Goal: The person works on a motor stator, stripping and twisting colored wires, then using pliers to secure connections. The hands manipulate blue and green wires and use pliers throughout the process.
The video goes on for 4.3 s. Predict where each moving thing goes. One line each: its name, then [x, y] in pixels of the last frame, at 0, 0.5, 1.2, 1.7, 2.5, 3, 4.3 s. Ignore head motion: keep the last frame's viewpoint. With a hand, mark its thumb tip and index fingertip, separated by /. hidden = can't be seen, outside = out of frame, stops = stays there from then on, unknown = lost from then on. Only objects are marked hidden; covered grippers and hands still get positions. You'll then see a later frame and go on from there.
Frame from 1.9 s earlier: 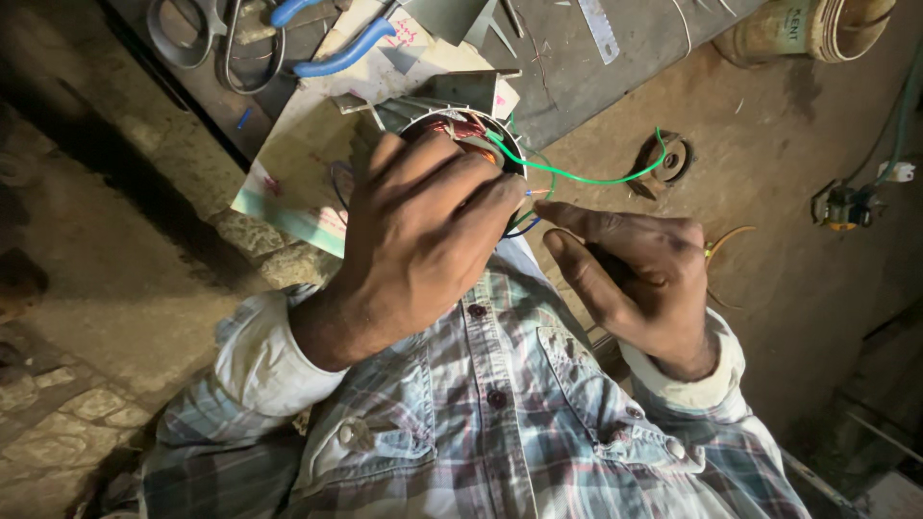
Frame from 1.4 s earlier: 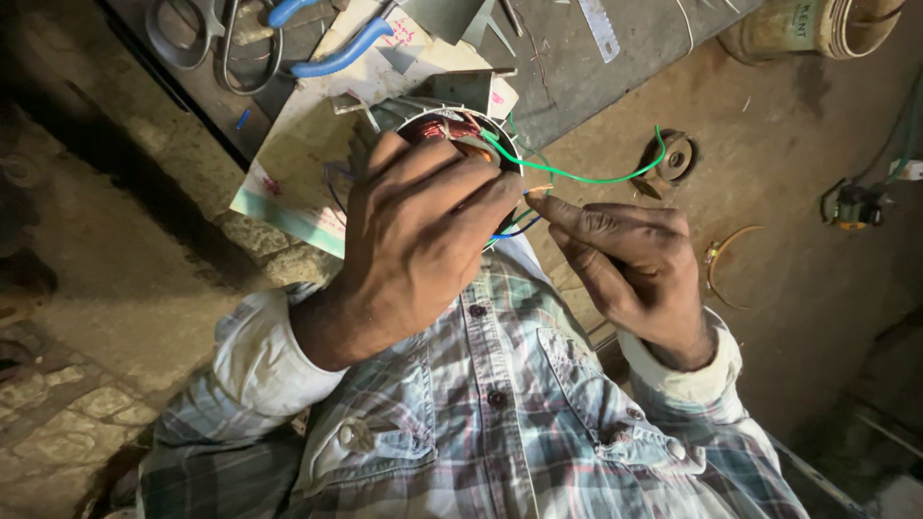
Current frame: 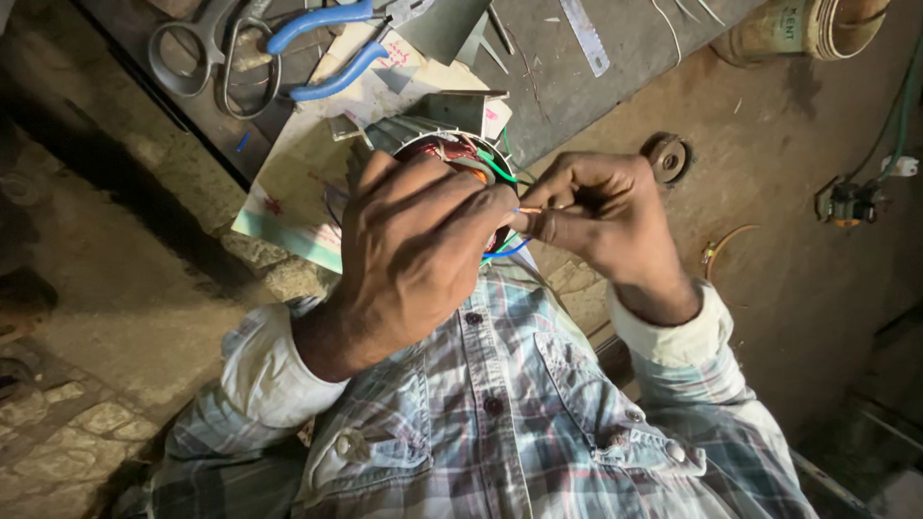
thin bare copper wire: [531, 211] [523, 235] [532, 204] [530, 205] [521, 240] [542, 161] [528, 205]
right hand: [523, 222]/[536, 210] [543, 250]/[547, 237] [521, 228]/[530, 216] [553, 214]/[547, 212] [535, 257]/[545, 228] [550, 170]/[555, 161] [524, 229]/[530, 216]

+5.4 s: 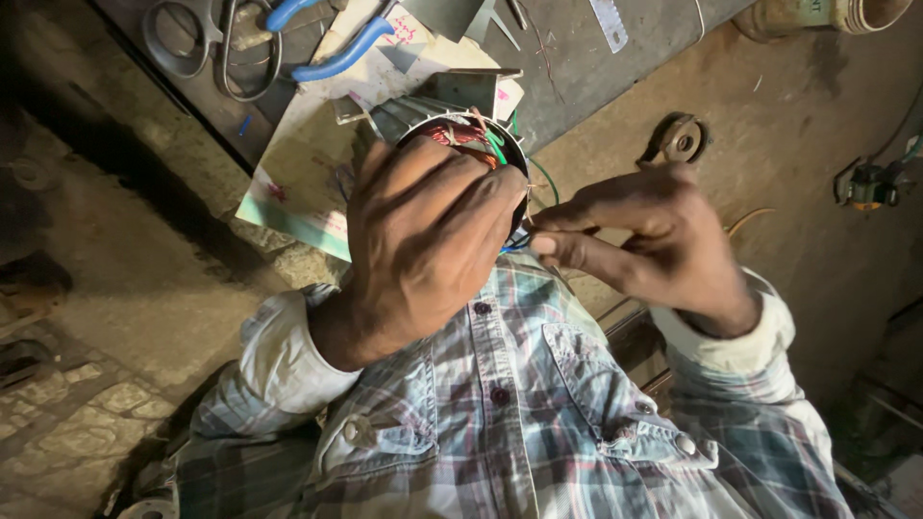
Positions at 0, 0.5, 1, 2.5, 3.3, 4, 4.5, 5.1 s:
green insulated wire: [500, 153] [500, 153] [500, 153] [500, 153] [500, 153] [500, 153] [500, 153] [560, 185]
thin bare copper wire: [529, 221] [536, 184] [538, 224] [530, 188] [529, 163] [542, 202] [525, 193] [530, 197]
right hand: [546, 244]/[545, 233] [544, 164]/[544, 150] [562, 239]/[562, 230] [537, 175]/[542, 161] [549, 156]/[558, 147] [571, 211]/[568, 209] [528, 214]/[535, 200] [563, 169]/[576, 155]

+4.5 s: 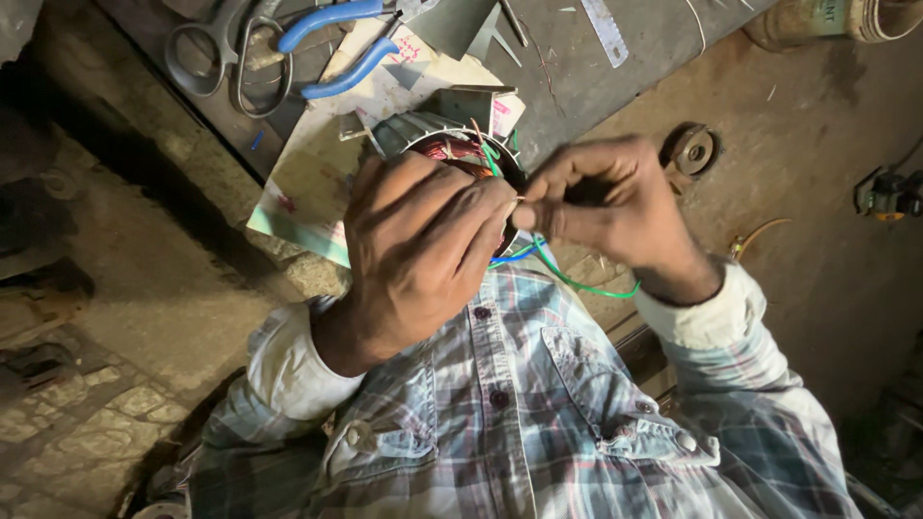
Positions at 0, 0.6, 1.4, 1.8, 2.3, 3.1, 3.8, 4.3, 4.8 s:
motor stator with copper windings: [454, 186] [465, 190] [454, 185] [447, 195] [443, 231] [526, 238] [523, 224] [499, 230] [482, 228]
green insulated wire: [560, 275] [560, 193] [500, 161] [495, 158] [492, 148] [525, 168] [545, 180] [545, 180] [506, 173]
left hand: [506, 205]/[503, 186] [512, 208]/[514, 191] [509, 202]/[508, 182] [508, 205]/[508, 187] [505, 237]/[511, 210] [581, 203]/[569, 193] [569, 191]/[557, 183] [555, 212]/[542, 209] [553, 210]/[532, 205]
right hand: [527, 219]/[534, 205] [559, 175]/[570, 161] [513, 185]/[534, 164] [543, 196]/[547, 175] [573, 219]/[539, 198] [608, 213]/[598, 180] [644, 288]/[633, 278] [730, 275]/[773, 243] [549, 244]/[560, 192]

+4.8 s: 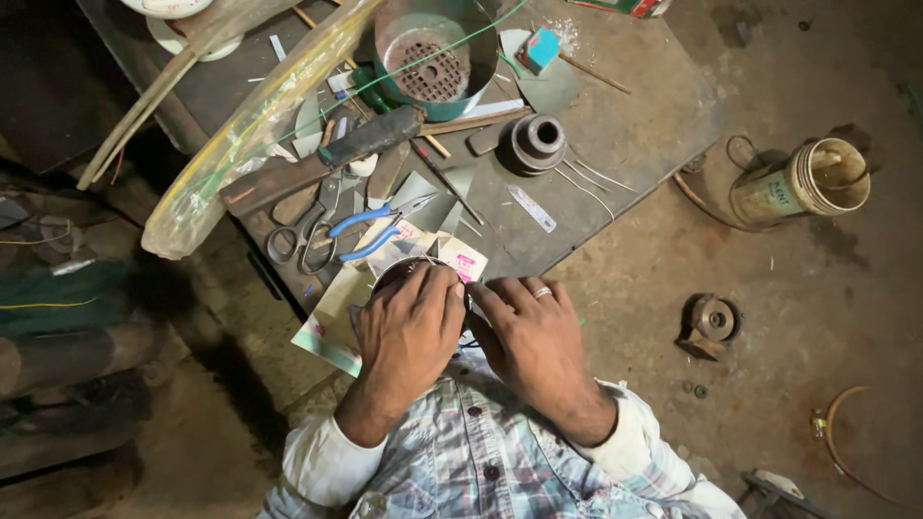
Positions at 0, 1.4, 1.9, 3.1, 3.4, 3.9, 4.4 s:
green insulated wire: [469, 300] [504, 316] stops
thin bare copper wire: hidden [467, 308] [469, 318] [482, 295] [497, 322] [468, 297] [492, 322]
left hand: [459, 286]/[449, 286] [442, 301]/[435, 289] [452, 311]/[434, 287] [459, 317]/[450, 294] stops
right hand: [476, 322]/[474, 284] [476, 318]/[473, 304] [474, 320]/[480, 319] [492, 284]/[489, 285] [493, 329]/[497, 324] [481, 286]/[489, 295] [485, 326]/[492, 325]

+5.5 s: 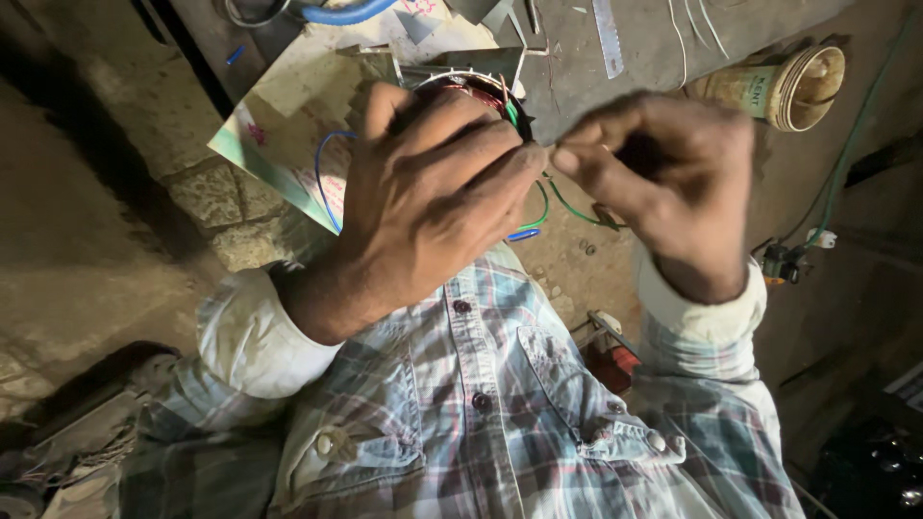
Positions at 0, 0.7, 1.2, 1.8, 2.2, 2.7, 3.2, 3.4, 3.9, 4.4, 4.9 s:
motor stator with copper windings: [459, 136] [469, 137] [473, 137] [478, 136] [475, 136] [475, 137] [477, 135] [480, 133] [485, 135] stops
blue insulated wire: [317, 159] [329, 155] [335, 152] [342, 148] [339, 149] [341, 150] [344, 144] [350, 144] [353, 139] [361, 140] [363, 142]
thin bare copper wire: [554, 148] [573, 143] [539, 191] [566, 160] [586, 169] [544, 170] [545, 206] [579, 143] [563, 185] [543, 188] [541, 178]
left hand: [517, 183]/[528, 152] [533, 187]/[542, 157] [526, 177]/[535, 153] [535, 174]/[534, 158] [524, 179]/[531, 159] [522, 189]/[540, 157] [520, 178]/[541, 149] [542, 174]/[553, 146] [540, 170]/[549, 147] [546, 173]/[552, 150] [547, 173]/[555, 146]
right hand: [582, 155]/[585, 162] [567, 156]/[570, 151] [549, 213]/[554, 208] [577, 163]/[587, 158] [580, 169]/[589, 160] [555, 161]/[565, 159] [565, 211]/[568, 206] [575, 161]/[577, 155] [580, 193]/[575, 195] [560, 224]/[557, 214] [547, 204]/[551, 193]

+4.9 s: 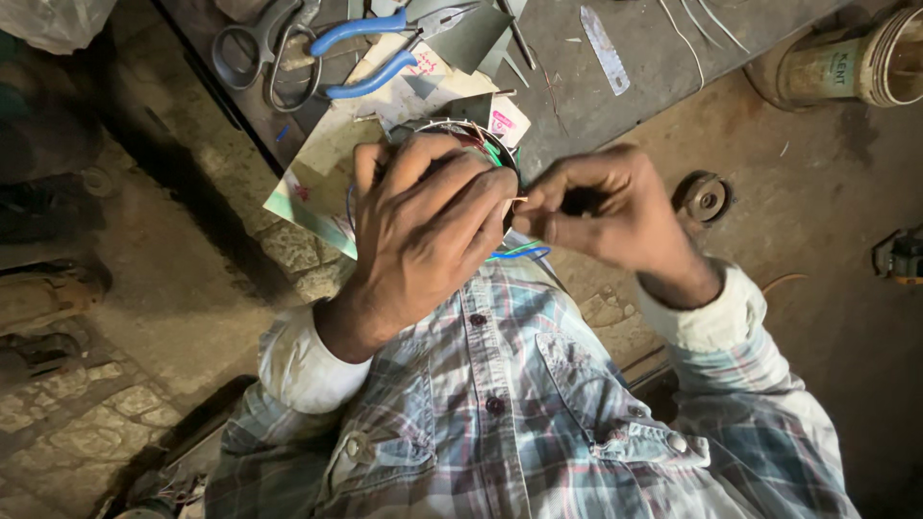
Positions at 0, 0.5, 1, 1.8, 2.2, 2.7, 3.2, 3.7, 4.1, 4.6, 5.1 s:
right hand: [529, 224]/[531, 214] [528, 226]/[537, 223] [531, 204]/[539, 208] [527, 192]/[534, 188] [550, 220]/[545, 221] [521, 231]/[528, 228] [529, 197]/[540, 191] [552, 193]/[552, 190] [518, 230]/[524, 226] [524, 196]/[525, 188] [552, 190]/[551, 182]

